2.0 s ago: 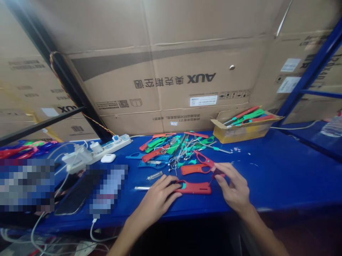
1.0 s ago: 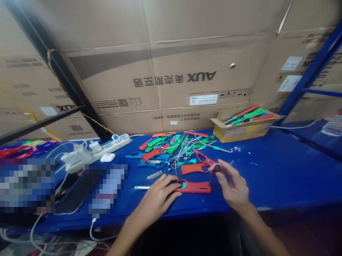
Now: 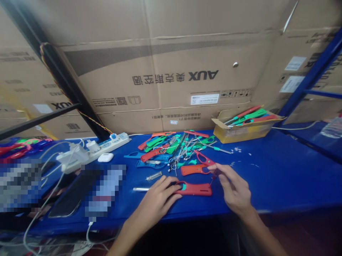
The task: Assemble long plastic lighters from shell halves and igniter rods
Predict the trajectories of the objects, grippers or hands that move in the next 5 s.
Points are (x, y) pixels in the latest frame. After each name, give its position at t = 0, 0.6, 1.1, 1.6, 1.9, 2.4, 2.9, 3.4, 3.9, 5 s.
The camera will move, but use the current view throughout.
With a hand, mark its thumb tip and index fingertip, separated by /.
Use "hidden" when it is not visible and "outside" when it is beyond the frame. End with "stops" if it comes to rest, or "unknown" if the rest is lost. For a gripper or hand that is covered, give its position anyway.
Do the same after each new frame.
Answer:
right hand: (220, 176)/(215, 165) (218, 176)/(222, 163) (218, 177)/(215, 166) (217, 174)/(222, 163) (216, 176)/(215, 167) (216, 175)/(214, 165) (215, 177)/(213, 167) (215, 176)/(209, 167) (216, 175)/(213, 165) (212, 176)/(210, 170)

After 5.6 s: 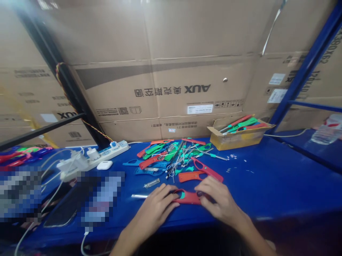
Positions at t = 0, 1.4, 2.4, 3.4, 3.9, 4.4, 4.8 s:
red long lighter with metal nozzle: (186, 197) (186, 184) (191, 179) hidden hidden (236, 122) (236, 122)
small dark-handled screwdriver: (202, 193) (207, 197) (210, 193) hidden hidden (230, 142) (219, 194)
left hand: (178, 203)/(182, 200) (179, 208)/(182, 205) stops
right hand: (200, 193)/(195, 192) (192, 193)/(194, 188) (195, 187)/(197, 185) unknown

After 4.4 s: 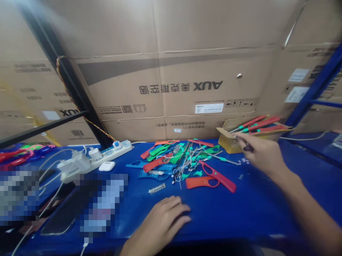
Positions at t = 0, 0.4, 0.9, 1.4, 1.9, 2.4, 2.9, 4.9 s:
small dark-handled screwdriver: (246, 146) (233, 205) (228, 203) (226, 202) (227, 204) (228, 207) (226, 212) (224, 202)
green lighter shell half: (159, 149) (159, 149) (159, 149) (159, 149) (159, 149) (193, 193) (200, 205) (197, 206)
left hand: (189, 218)/(192, 213) (189, 218)/(192, 213) (179, 206)/(184, 205) (161, 150)/(159, 147) (154, 150)/(157, 146) (197, 200)/(196, 180) (207, 222)/(196, 191) (184, 150)/(180, 149)
right hand: (241, 146)/(232, 142) (226, 194)/(214, 187) (227, 195)/(210, 187) (223, 195)/(208, 189) (221, 196)/(209, 190) (212, 207)/(206, 188) (212, 208)/(207, 207) (213, 197)/(208, 197)

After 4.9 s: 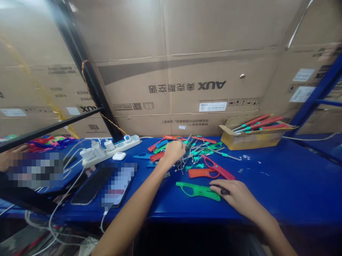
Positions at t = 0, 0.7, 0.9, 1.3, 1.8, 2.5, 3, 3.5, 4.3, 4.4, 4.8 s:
small dark-handled screwdriver: (222, 191) (214, 173) (207, 161) (197, 144) (202, 144) (205, 146) (209, 145) (208, 148) (221, 198) (219, 203) (218, 203)
metal igniter rod with green collar and wires: (186, 142) (180, 122) (180, 122) (191, 131) (174, 122) (187, 130) (186, 130) (177, 127) (170, 186) stops
left hand: (187, 145)/(184, 144) (183, 126)/(180, 131) (184, 128)/(181, 132) (189, 136)/(188, 137) (176, 127)/(181, 130) (194, 135)/(196, 137) (191, 132)/(195, 134) (182, 127)/(186, 131) (173, 188)/(179, 185) (175, 190)/(180, 187) (175, 187)/(177, 185)
right hand: (213, 186)/(208, 187) (205, 169)/(198, 160) (189, 151)/(185, 143) (192, 144)/(189, 141) (196, 143)/(194, 134) (192, 144)/(191, 139) (197, 141)/(193, 140) (197, 143)/(192, 141) (208, 188)/(201, 177) (206, 194)/(202, 182) (205, 194)/(201, 188)

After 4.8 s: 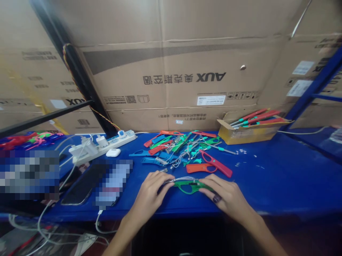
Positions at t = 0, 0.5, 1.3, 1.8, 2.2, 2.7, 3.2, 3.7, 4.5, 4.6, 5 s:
small dark-handled screwdriver: (215, 198) (214, 198) (208, 192) (207, 192) (206, 192) (206, 191) (206, 190) (205, 189) (203, 188) (203, 188) (206, 190)
right hand: (202, 190)/(199, 184) (203, 190)/(199, 189) (204, 190)/(198, 189) (203, 190)/(196, 188) (203, 191)/(193, 188) (203, 190)/(195, 189) (201, 188)/(197, 190) (203, 186)/(198, 190) (201, 186)/(196, 189) (201, 185)/(196, 188) (202, 188)/(195, 186)

